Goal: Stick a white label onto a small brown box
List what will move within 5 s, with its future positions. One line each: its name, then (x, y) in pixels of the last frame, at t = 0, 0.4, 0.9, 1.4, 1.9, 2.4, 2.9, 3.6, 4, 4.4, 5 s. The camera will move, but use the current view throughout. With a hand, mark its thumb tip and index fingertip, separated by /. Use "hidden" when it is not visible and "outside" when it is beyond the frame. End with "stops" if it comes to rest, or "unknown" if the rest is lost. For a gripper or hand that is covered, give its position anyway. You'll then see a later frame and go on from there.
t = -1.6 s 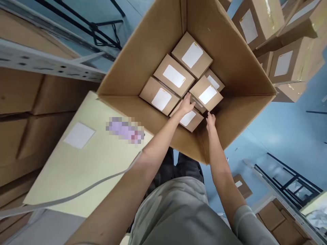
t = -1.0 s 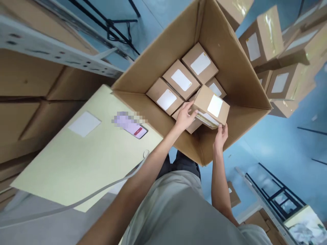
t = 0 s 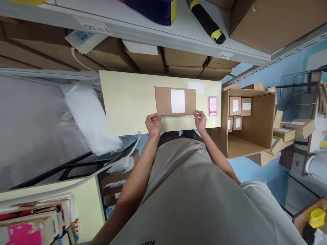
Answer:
white adhesive label: (196, 86) (196, 86) (196, 86) (194, 87) (181, 85) (179, 84) (185, 97) (188, 113) (179, 120) (171, 122) (144, 127)
left hand: (159, 115)/(156, 115) (175, 95)/(172, 87) unknown
right hand: (195, 111)/(194, 112) (204, 97)/(203, 97) (201, 91)/(199, 92) (203, 88)/(200, 89) (188, 80)/(188, 87) (187, 82)/(188, 86) (195, 90)/(192, 96) (190, 116)/(187, 114) (180, 124)/(180, 122) (167, 127)/(172, 125) (138, 132)/(150, 131)

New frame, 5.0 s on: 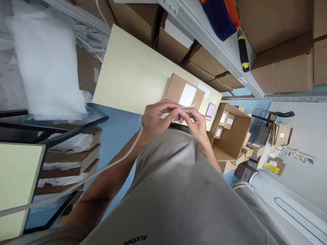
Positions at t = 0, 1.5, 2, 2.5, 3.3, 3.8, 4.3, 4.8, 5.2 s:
white adhesive label: (181, 110) (43, 106) (171, 102) (189, 108) (195, 108) (193, 108) (189, 105) (186, 96) (186, 97)
left hand: (183, 110)/(182, 111) (28, 104)/(47, 104) (160, 113)/(163, 112) (182, 113)/(185, 114) (187, 104)/(183, 102) (187, 107)/(184, 108) (184, 101)/(181, 101) (181, 90)/(179, 93) (181, 92)/(179, 94)
right hand: (181, 113)/(178, 116) outside/(64, 36) (172, 79)/(160, 87) (193, 109)/(192, 109) (203, 110)/(197, 111) (201, 109)/(199, 107) (195, 106)/(193, 108) (192, 99)/(191, 100) (191, 99)/(190, 100)

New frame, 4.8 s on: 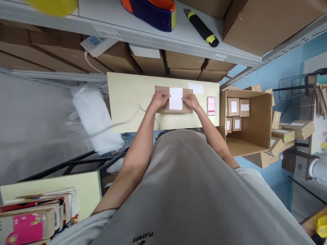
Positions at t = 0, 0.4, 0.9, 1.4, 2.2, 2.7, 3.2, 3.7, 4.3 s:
small brown cardboard box: (174, 99) (174, 99) (174, 99) (174, 99) (174, 99) (174, 99) (174, 99) (174, 103) (180, 116)
white adhesive label: (176, 99) (176, 99) (176, 100) (176, 100) (176, 100) (175, 99) (176, 101) (175, 98) (185, 106)
left hand: (169, 96)/(168, 99) (170, 97)/(169, 99) (170, 98)/(169, 100) (169, 98)/(169, 100) (169, 97)/(167, 94) (176, 102)/(174, 92) (177, 109)/(173, 97) (161, 115)/(150, 104) (164, 112)/(160, 109)
right hand: (182, 99)/(182, 101) (182, 99)/(182, 101) (182, 100)/(182, 102) (183, 100)/(182, 102) (181, 98)/(182, 99) (177, 100)/(177, 91) (180, 114)/(180, 104) (193, 110)/(195, 107) (196, 118)/(197, 115)

